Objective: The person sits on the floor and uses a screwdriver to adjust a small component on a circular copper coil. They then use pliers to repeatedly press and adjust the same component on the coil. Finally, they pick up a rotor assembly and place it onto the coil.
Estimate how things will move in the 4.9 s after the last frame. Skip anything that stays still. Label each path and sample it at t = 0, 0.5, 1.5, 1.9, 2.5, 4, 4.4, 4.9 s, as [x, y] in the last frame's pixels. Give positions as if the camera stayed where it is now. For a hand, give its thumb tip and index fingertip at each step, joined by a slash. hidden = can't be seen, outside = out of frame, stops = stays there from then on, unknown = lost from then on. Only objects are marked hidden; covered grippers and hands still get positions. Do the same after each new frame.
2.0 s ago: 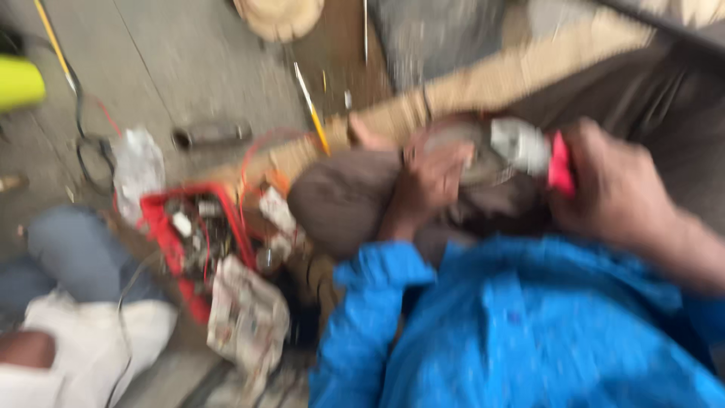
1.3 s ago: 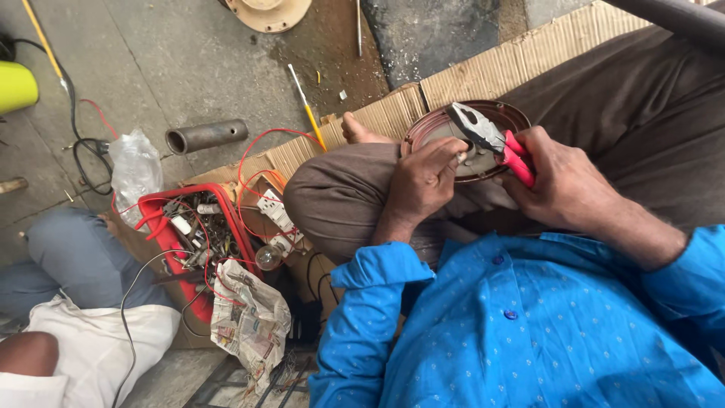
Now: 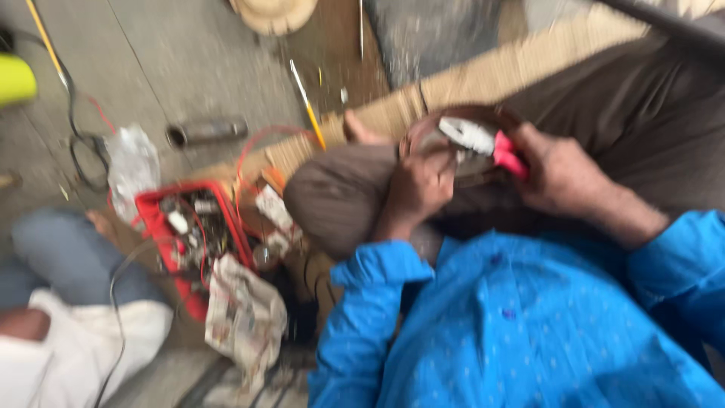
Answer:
red-handled pliers: [493, 146] [497, 137] [521, 126] [510, 128] [509, 133] [513, 122] [513, 124] [573, 237]
round maroon fan motor cover: [462, 143] [468, 123] [471, 151] [462, 126] [464, 132] [459, 134] [459, 135] [464, 138]
small yellow-handled screwdriver: [462, 141] [463, 138] [461, 160] [453, 141] [459, 145] [458, 148] [461, 150] [464, 152]
left hand: [453, 147]/[455, 142] [459, 142]/[463, 130] [456, 147]/[462, 137] [456, 142]/[456, 132] [458, 136]/[457, 127] [455, 149]/[458, 137] [458, 146]/[460, 133] [458, 161]/[462, 144]
right hand: [513, 167]/[517, 135] [506, 161]/[516, 127] [530, 160]/[542, 129] [517, 152]/[531, 124] [511, 161]/[524, 127] [521, 155]/[528, 127] [524, 167]/[535, 133] [541, 216]/[541, 176]

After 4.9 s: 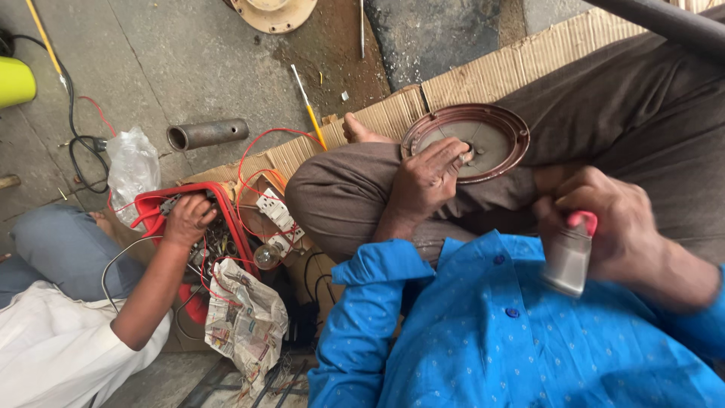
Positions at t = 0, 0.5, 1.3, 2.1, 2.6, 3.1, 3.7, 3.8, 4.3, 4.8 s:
red-handled pliers: [573, 240] [531, 117] [520, 95] [514, 115] [515, 152] [508, 129] [500, 140] [499, 140] [494, 133] [514, 193]
small yellow-handled screwdriver: [466, 156] [463, 159] [457, 145] [460, 146] [463, 155] [458, 145] [459, 148] [461, 149] [463, 141] [462, 154]
left hand: [459, 165]/[463, 149] [459, 152]/[464, 142] [458, 141]/[454, 131] [458, 145]/[457, 136] [455, 151]/[461, 137] [445, 153]/[449, 144] [463, 145]/[458, 137] [463, 142]/[459, 134] [463, 149]/[463, 138] [454, 159]/[459, 148]
right hand: [542, 220]/[542, 180] [509, 153]/[528, 131] [507, 145]/[521, 124] [521, 160]/[536, 128] [535, 179]/[547, 149] [517, 167]/[529, 143] [507, 170]/[519, 138] [508, 171]/[520, 138] [505, 168]/[515, 133] [534, 207]/[554, 194]

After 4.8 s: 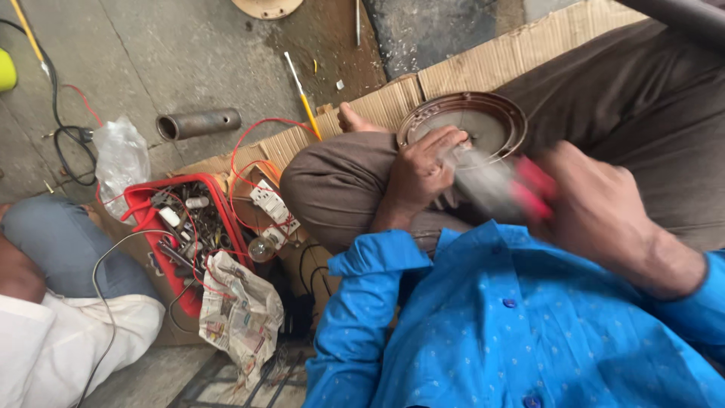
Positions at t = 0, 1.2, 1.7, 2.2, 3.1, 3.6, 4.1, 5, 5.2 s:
red-handled pliers: [515, 187] [529, 113] [524, 117] [533, 143] [507, 126] [498, 132] [510, 133] [552, 106] [513, 136]
round maroon fan motor cover: [462, 129] [466, 127] [467, 128] [467, 133] [472, 125] [472, 125] [470, 126] [470, 126] [465, 146]
left hand: [456, 151]/[461, 140] [463, 138]/[461, 128] [465, 141]/[464, 131] [465, 145]/[467, 135] [465, 140]/[462, 130] [468, 142]/[468, 128] [462, 144]/[469, 130] [455, 162]/[467, 143] [452, 155]/[460, 141]
right hand: [535, 201]/[556, 189] [516, 160]/[532, 130] [520, 161]/[533, 126] [555, 175]/[567, 142] [510, 166]/[525, 129] [504, 168]/[519, 129] [518, 169]/[533, 133] [538, 156]/[557, 130] [522, 165]/[531, 141]

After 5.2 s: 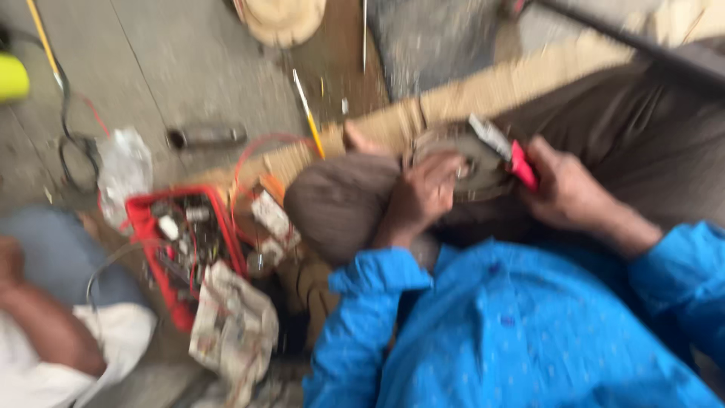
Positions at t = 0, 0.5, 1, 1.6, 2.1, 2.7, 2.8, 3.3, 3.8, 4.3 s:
red-handled pliers: [510, 154] [504, 155] [500, 157] [516, 162] [511, 164] [536, 127] [511, 156] [504, 160] [500, 160] [524, 171]
round maroon fan motor cover: [464, 163] [476, 146] [480, 148] [474, 148] [474, 148] [474, 142] [468, 167] [477, 151] stops
small yellow-handled screwdriver: [462, 170] [467, 161] [474, 163] [474, 163] [475, 164] [473, 157] [467, 181] [470, 167] [474, 169] hidden
left hand: [452, 172]/[460, 159] [473, 161]/[470, 151] [471, 164]/[473, 152] [472, 162]/[476, 151] [474, 168]/[482, 150] [458, 172]/[468, 160] [463, 161]/[469, 151] [469, 170]/[471, 160] [474, 170]/[482, 156] [473, 171]/[480, 158]
right hand: [519, 182]/[527, 159] [511, 183]/[524, 154] [509, 183]/[521, 155] [523, 190]/[538, 155] [524, 196]/[540, 160] [537, 171]/[545, 142] [528, 181]/[528, 153] [509, 187]/[520, 156] [509, 185]/[521, 158] [536, 200]/[553, 167]

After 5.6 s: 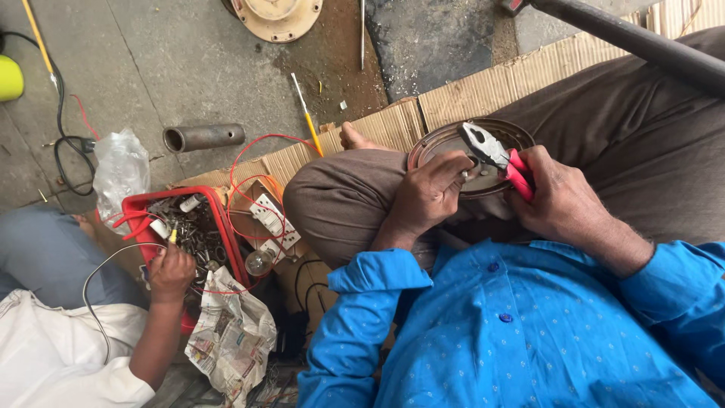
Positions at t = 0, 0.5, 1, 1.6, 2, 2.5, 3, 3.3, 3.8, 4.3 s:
red-handled pliers: [505, 160] [501, 164] [505, 196] [516, 98] [535, 55] stops
round maroon fan motor cover: [471, 158] [468, 160] [469, 161] [461, 182] [467, 169] [501, 53] [482, 63] [473, 48] [493, 31] [492, 28]
small yellow-handled screwdriver: [467, 175] [467, 178] [463, 180] [458, 183] [456, 174] [358, 78] [362, 10] outside stops
left hand: [460, 176]/[462, 164] [468, 174]/[471, 163] [457, 193]/[470, 169] [455, 177]/[462, 167] [458, 175]/[454, 169] [367, 79]/[371, 72] [388, 12]/outside [426, 82]/[419, 55] [446, 74]/[447, 38] [458, 69]/[459, 32]
right hand: [509, 195]/[520, 163] [509, 203]/[518, 164] [528, 227]/[539, 197] [540, 118]/[558, 95] [484, 127]/[500, 97] [520, 76]/[525, 56] [532, 28]/[548, 6] [522, 23]/outside [495, 73]/[486, 51] [481, 95]/[475, 72]

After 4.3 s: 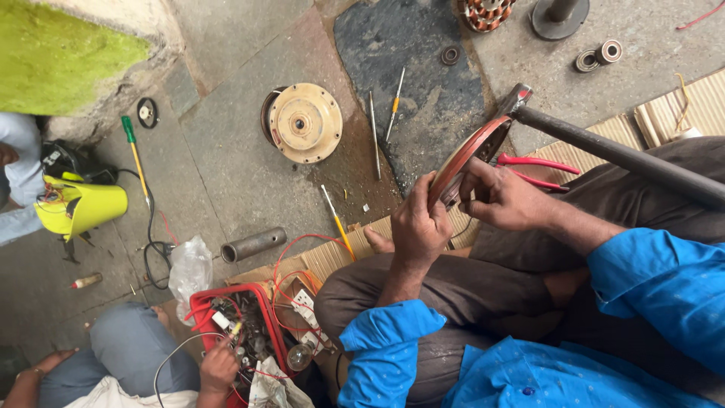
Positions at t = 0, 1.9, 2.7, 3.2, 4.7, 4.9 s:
round maroon fan motor cover: [469, 161] [409, 157] [428, 148] stops
copper-wound rotor assembly with shaft: [487, 10] hidden [365, 153] [371, 165] [371, 170] [379, 170]
left hand: [441, 195]/[437, 171] [401, 189]/[397, 176] [405, 183]/[405, 181] [399, 178]/[396, 176] [401, 183]/[398, 182] [406, 178]/[390, 177]
right hand: [470, 208]/[462, 189] [458, 11]/[464, 3] [401, 126]/[395, 119] [407, 154]/[401, 146] [413, 166]/[397, 145] [413, 161]/[407, 148]

